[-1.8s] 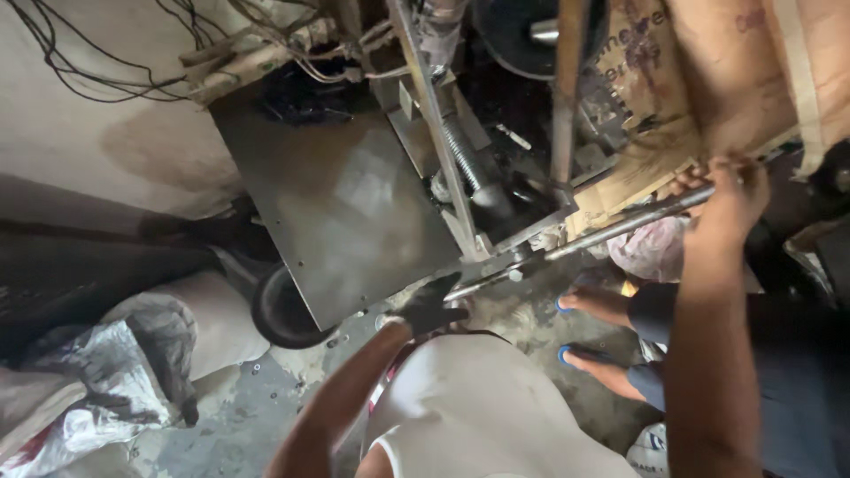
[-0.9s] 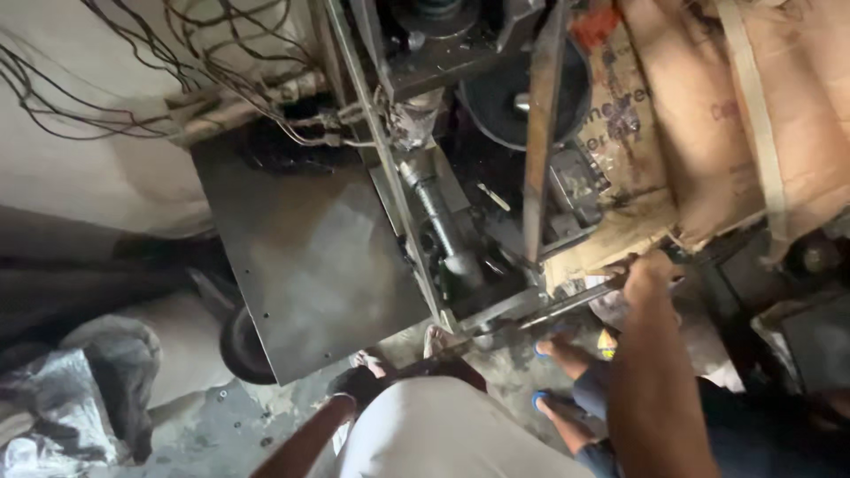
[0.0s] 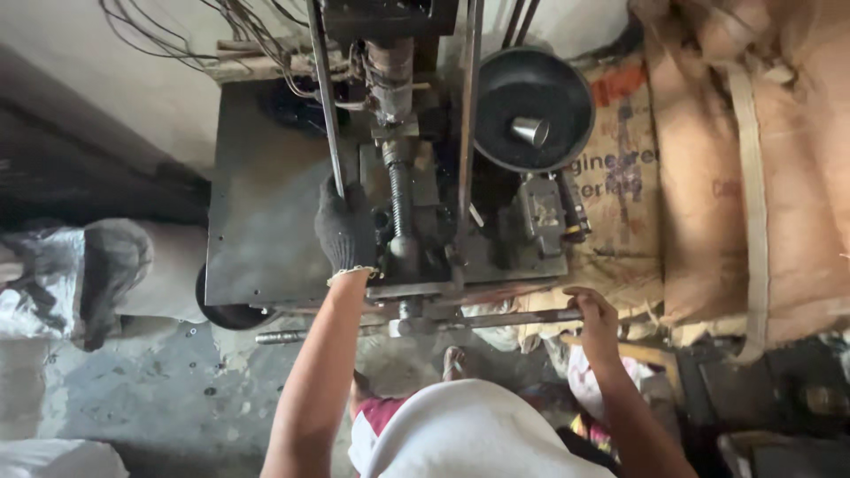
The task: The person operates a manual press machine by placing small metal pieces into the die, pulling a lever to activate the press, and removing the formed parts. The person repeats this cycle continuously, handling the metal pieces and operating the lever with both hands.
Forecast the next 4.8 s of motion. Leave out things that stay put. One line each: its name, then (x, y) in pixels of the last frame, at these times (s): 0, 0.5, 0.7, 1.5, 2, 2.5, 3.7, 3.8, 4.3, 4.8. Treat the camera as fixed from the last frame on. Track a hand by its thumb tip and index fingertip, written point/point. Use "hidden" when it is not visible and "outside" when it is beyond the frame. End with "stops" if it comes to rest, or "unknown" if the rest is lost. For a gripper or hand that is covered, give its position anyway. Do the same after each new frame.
small press control lever: (574, 212) (540, 216) (536, 207) (541, 203) (543, 204) (546, 201) (548, 200) (546, 200) (549, 198) (555, 195)
left hand: (353, 184)/(343, 174) (349, 200)/(347, 200) (350, 213)/(347, 212) (353, 218)/(352, 224) (354, 218)/(353, 226) (353, 217)/(355, 227) (356, 217)/(354, 219) (355, 218)/(353, 219) (353, 216)/(355, 218) (358, 212)/(360, 215)
right hand: (588, 299)/(572, 297) (530, 223)/(531, 214) (530, 209)/(532, 203) (535, 198)/(536, 195) (536, 197)/(538, 195) (537, 195)/(539, 189) (539, 195)/(539, 190) (539, 196)/(539, 191) (547, 190)/(540, 186) (551, 186)/(541, 186)

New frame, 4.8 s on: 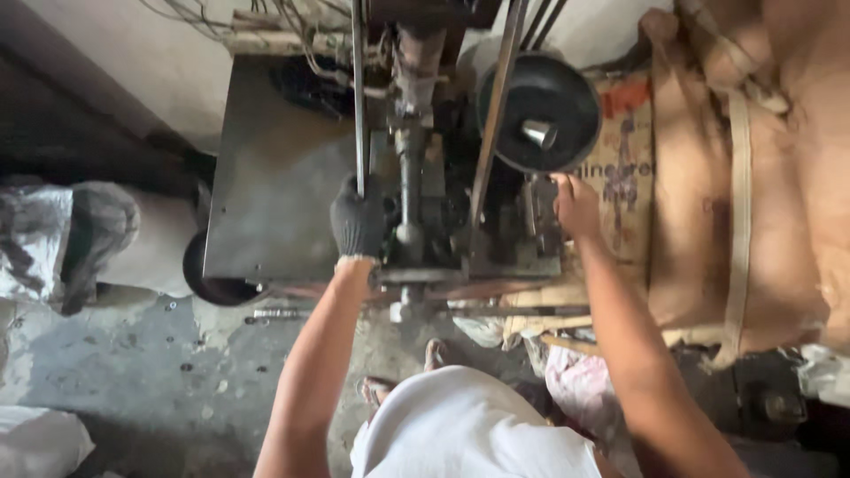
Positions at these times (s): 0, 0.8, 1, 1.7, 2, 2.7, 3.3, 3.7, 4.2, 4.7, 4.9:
long steel screw handle bar: (420, 312) (420, 312) (420, 312) (421, 291) (425, 295) (342, 268) (402, 317) (422, 284) (347, 249) stops
metal die top block: (412, 121) (412, 121) (412, 121) (412, 121) hidden hidden hidden hidden hidden (390, 107) (391, 109)
small press control lever: (563, 189) (574, 234) (581, 202) (581, 202) hidden hidden hidden hidden hidden hidden hidden
left hand: (372, 177)/(372, 181) (386, 185)/(370, 168) (364, 247)/(351, 226) (333, 302)/(332, 298) (328, 315)/(318, 312) (340, 296)/(351, 293) (266, 246)/(274, 236) (268, 248)/(279, 240) (342, 171)/(342, 148) (371, 111)/(365, 86) (368, 105)/(370, 85)
right hand: (563, 177)/(551, 177) (560, 244)/(563, 235) (584, 244)/(570, 233) (625, 263)/(597, 257) (645, 276)/(622, 293) (387, 297)/(400, 300) (402, 299)/(399, 293) (579, 270)/(570, 271) (433, 135)/(439, 129) (424, 128)/(422, 130) (424, 127)/(420, 127)

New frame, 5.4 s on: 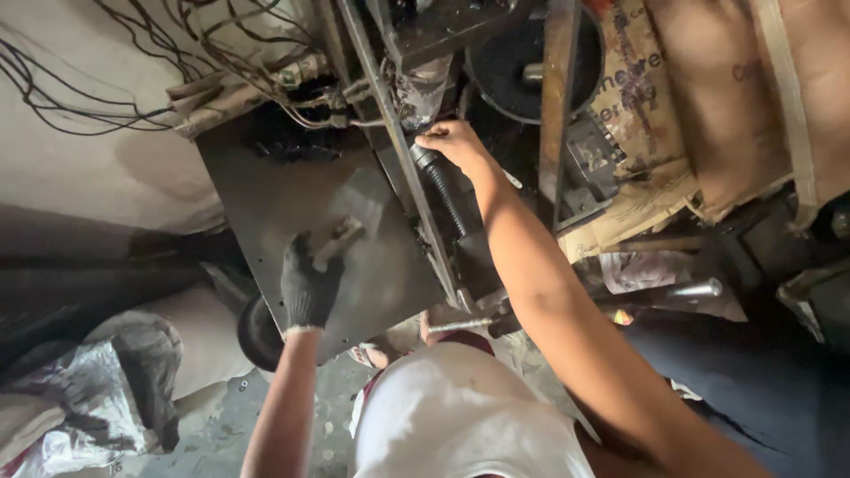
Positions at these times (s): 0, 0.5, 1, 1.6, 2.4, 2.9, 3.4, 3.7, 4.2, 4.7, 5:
metal die top block: (339, 242) (326, 290) (332, 295) (344, 289) (365, 281) (377, 290) (309, 326) (314, 319) (322, 317) (319, 316) (314, 318)
metal die cavity plate: (344, 247) (333, 296) (335, 302) (348, 296) (374, 287) (355, 293) (355, 293) (355, 293) (355, 293) (346, 288) (334, 306)
cluster of black molded rings: hidden hidden hidden hidden hidden hidden (361, 281) (359, 277) (324, 163) hidden hidden
left hand: (335, 258)/(306, 233) (337, 313)/(300, 298) (347, 329)/(320, 305) (340, 339)/(307, 312) (387, 310)/(356, 260) (391, 310)/(372, 252) (336, 345)/(276, 301) (341, 344)/(276, 302) (348, 343)/(289, 301) (347, 341)/(286, 301) (337, 347)/(289, 305)
right hand: (419, 144)/(424, 142) (429, 132)/(433, 128) (523, 92)/(533, 68) (548, 137)/(574, 162) (484, 251)/(487, 247) (483, 255)/(485, 250) (383, 275)/(386, 264) (374, 270)/(384, 262) (349, 168)/(352, 172) (394, 283)/(346, 263) (376, 312)/(335, 286)

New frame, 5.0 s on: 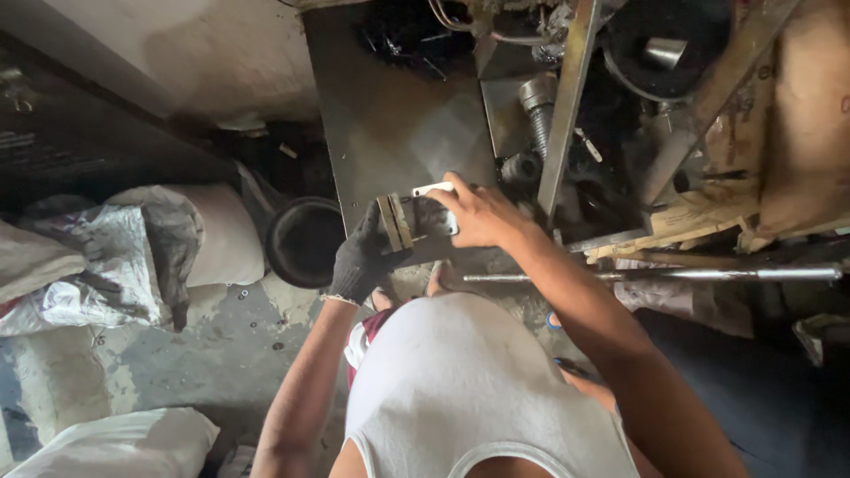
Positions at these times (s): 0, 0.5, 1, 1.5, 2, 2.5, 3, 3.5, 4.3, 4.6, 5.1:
long steel screw handle bar: (631, 275) (631, 275) (631, 275) (631, 275) (631, 275) (631, 275) (631, 275) (643, 265) (640, 248) (622, 263) (597, 277)
metal die top block: (396, 222) (412, 217) (435, 210) (503, 94) (516, 74) (526, 63) (544, 71) stops
metal die cavity plate: (436, 210) (430, 219) (450, 215) (522, 95) (525, 79) hidden hidden hidden hidden hidden hidden
left hand: (409, 256)/(369, 203) (406, 254)/(400, 194) (450, 223)/(423, 200) (512, 117)/(486, 95) (509, 97)/(492, 55) (528, 78)/(519, 70) (487, 121)/(491, 105) (414, 230)/(411, 210) (497, 287)/(498, 256) (493, 303)/(482, 291) (467, 302)/(449, 297)
right hand: (459, 233)/(428, 194) (434, 238)/(434, 187) (580, 230)/(585, 208) (605, 200)/(612, 190) (597, 196)/(604, 197) (605, 193)/(609, 203) (643, 210)/(646, 197) (648, 287)/(670, 263) (767, 227)/(773, 232) (792, 222)/(803, 212) (766, 235)/(750, 231)

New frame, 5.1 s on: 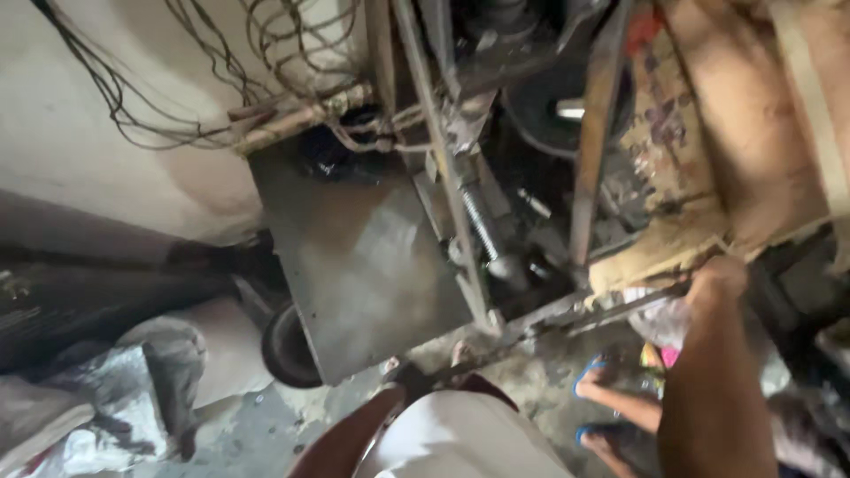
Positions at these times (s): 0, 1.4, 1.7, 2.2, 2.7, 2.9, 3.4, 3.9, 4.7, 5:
long steel screw handle bar: (551, 335) (578, 345) stops
small press control lever: hidden (661, 182) (630, 180) (633, 167) (633, 165) (635, 163) (636, 162) stops
left hand: (441, 380)/(425, 377) (472, 223)/(458, 218) (475, 236)/(462, 230) (492, 243)/(478, 241) stops
right hand: (713, 248)/(697, 247) (656, 190)/(648, 175) (615, 178)/(612, 167) (617, 163)/(615, 155) (617, 163)/(614, 154) (619, 162)/(615, 153) (619, 164)/(616, 151) (624, 163)/(622, 150) stops

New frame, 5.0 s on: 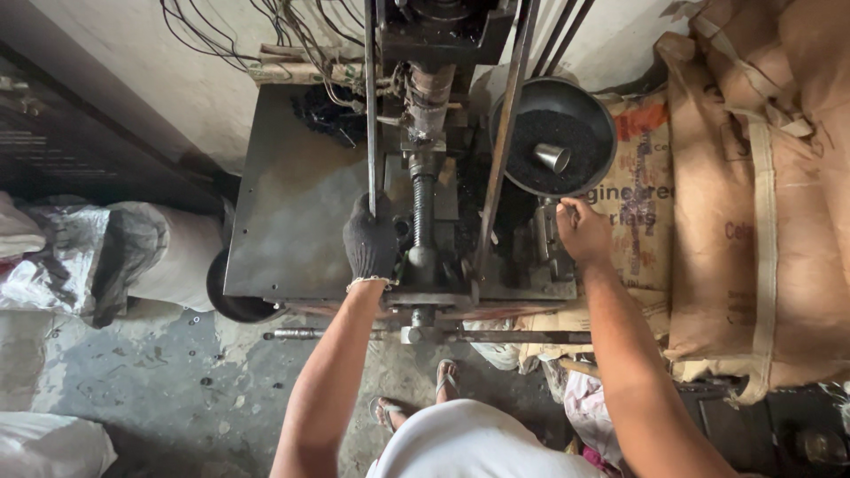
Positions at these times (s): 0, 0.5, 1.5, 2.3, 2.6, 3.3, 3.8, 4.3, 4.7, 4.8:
long steel screw handle bar: (429, 336) (429, 336) (429, 336) (439, 326) (440, 336) (441, 333) (471, 339) (473, 349) (344, 337) (404, 332)
small press control lever: (568, 212) (573, 210) (590, 248) (588, 234) (592, 228) hidden hidden hidden hidden hidden
left hand: (383, 194)/(381, 197) (384, 196)/(381, 196) (385, 204)/(377, 191) (370, 321)/(363, 297) (360, 334)/(361, 321) (351, 331)/(363, 322) (345, 338)/(337, 336) (377, 337)/(378, 326) (316, 289)/(324, 281) (298, 280)/(306, 271)
right hand: (559, 208)/(565, 202) (571, 202)/(567, 200) (571, 262)/(589, 240) (583, 242)/(591, 217) (484, 160)/(482, 154) (576, 145)/(585, 133) (671, 317)/(641, 330) (660, 353)/(615, 365) (330, 340)/(334, 330) (310, 339)/(326, 327)

